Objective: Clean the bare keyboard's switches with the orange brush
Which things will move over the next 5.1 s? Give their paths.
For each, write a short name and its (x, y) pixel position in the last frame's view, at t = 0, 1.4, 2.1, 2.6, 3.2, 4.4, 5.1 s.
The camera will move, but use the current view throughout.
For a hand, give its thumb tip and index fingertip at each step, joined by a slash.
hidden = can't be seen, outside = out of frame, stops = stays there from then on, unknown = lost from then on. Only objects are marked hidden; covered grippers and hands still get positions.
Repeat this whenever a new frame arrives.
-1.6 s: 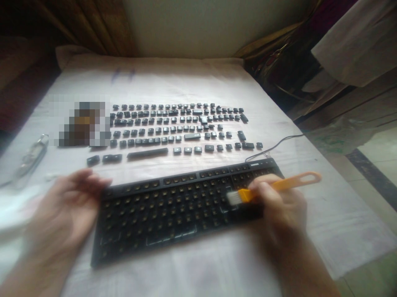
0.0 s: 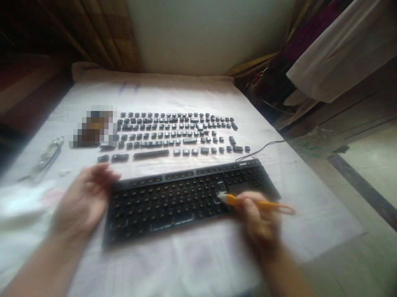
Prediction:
orange brush: (257, 204) (244, 212) (242, 214) (235, 214) (239, 216) (224, 218) (229, 220)
right hand: (244, 200)/(235, 201) (233, 207)/(226, 206) (230, 208)/(222, 208) (226, 209)/(218, 208) (227, 212)/(219, 209) (217, 215)/(209, 215) (220, 216)/(212, 214)

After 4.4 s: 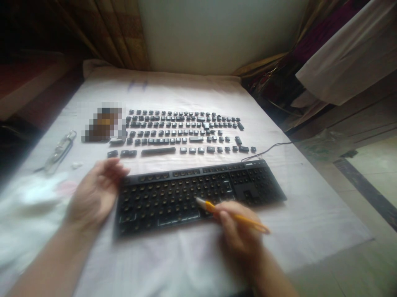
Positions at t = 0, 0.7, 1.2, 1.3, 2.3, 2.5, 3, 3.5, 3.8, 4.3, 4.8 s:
orange brush: (231, 215) (236, 217) (232, 220) (227, 219) (226, 223) (229, 224) (216, 225) (216, 223) (233, 221) (224, 223) (207, 225)
right hand: (224, 211)/(216, 211) (227, 213)/(219, 210) (223, 215)/(214, 215) (221, 214)/(211, 213) (219, 218)/(209, 218) (222, 220)/(211, 219) (211, 221)/(202, 221) (211, 219)/(201, 219) (222, 220)/(215, 212) (213, 217)/(206, 213) (199, 220)/(192, 219)

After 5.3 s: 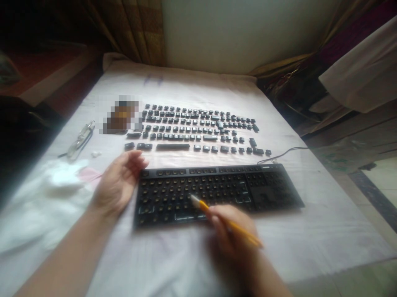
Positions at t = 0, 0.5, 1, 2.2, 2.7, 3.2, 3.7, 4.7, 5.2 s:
orange brush: (225, 221) (234, 226) (217, 221) (226, 223) (220, 223) (205, 223) (207, 221) (195, 218) (198, 219)
right hand: (218, 216)/(208, 214) (219, 217)/(214, 212) (208, 216)/(201, 217) (215, 216)/(205, 217) (211, 218)/(200, 217) (198, 220)/(189, 222) (197, 218)/(190, 218) (184, 216)/(183, 219) (186, 218)/(183, 219)

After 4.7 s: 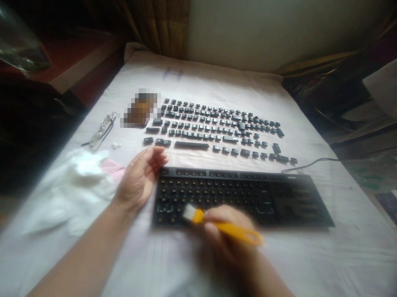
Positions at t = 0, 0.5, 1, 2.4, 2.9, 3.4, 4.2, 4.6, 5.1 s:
orange brush: (221, 226) (225, 228) (225, 234) (202, 235) (195, 229) (204, 234) (192, 241) (191, 242) (215, 234)
right hand: (210, 222)/(206, 224) (212, 224)/(207, 225) (209, 234)/(205, 229) (185, 239)/(182, 234) (183, 229)/(179, 226) (193, 231)/(188, 232) (179, 249)/(176, 240) (179, 249)/(176, 241) (205, 226)/(196, 231)

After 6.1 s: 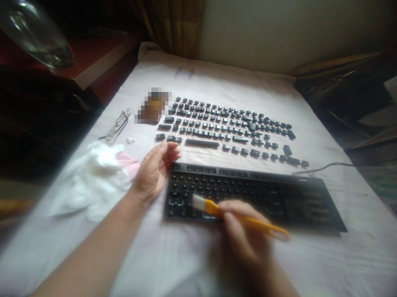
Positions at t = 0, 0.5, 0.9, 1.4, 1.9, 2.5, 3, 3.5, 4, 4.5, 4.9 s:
orange brush: (239, 218) (237, 229) (229, 232) (233, 237) (252, 224) (272, 238) (266, 234) (266, 231) (323, 230) (301, 229) (314, 233)
right hand: (227, 215)/(220, 214) (227, 223)/(219, 224) (221, 225)/(212, 229) (225, 228)/(216, 232) (241, 217)/(236, 214) (256, 227)/(253, 235) (253, 226)/(248, 228) (254, 223)/(250, 228) (305, 216)/(295, 225) (285, 219)/(279, 225) (296, 221)/(289, 227)

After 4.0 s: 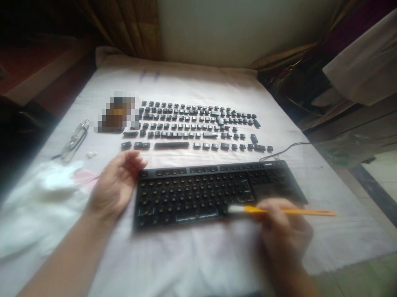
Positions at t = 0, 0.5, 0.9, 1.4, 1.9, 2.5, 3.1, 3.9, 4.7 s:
orange brush: (280, 211) (264, 214) (274, 215) (262, 212) (284, 215) (276, 214) (269, 212) (258, 219) (296, 216)
right hand: (265, 201)/(260, 211) (250, 208)/(247, 214) (260, 207)/(255, 214) (250, 206)/(247, 213) (272, 206)/(265, 214) (265, 208)/(260, 214) (258, 206)/(253, 212) (246, 214)/(243, 219) (285, 206)/(272, 207)

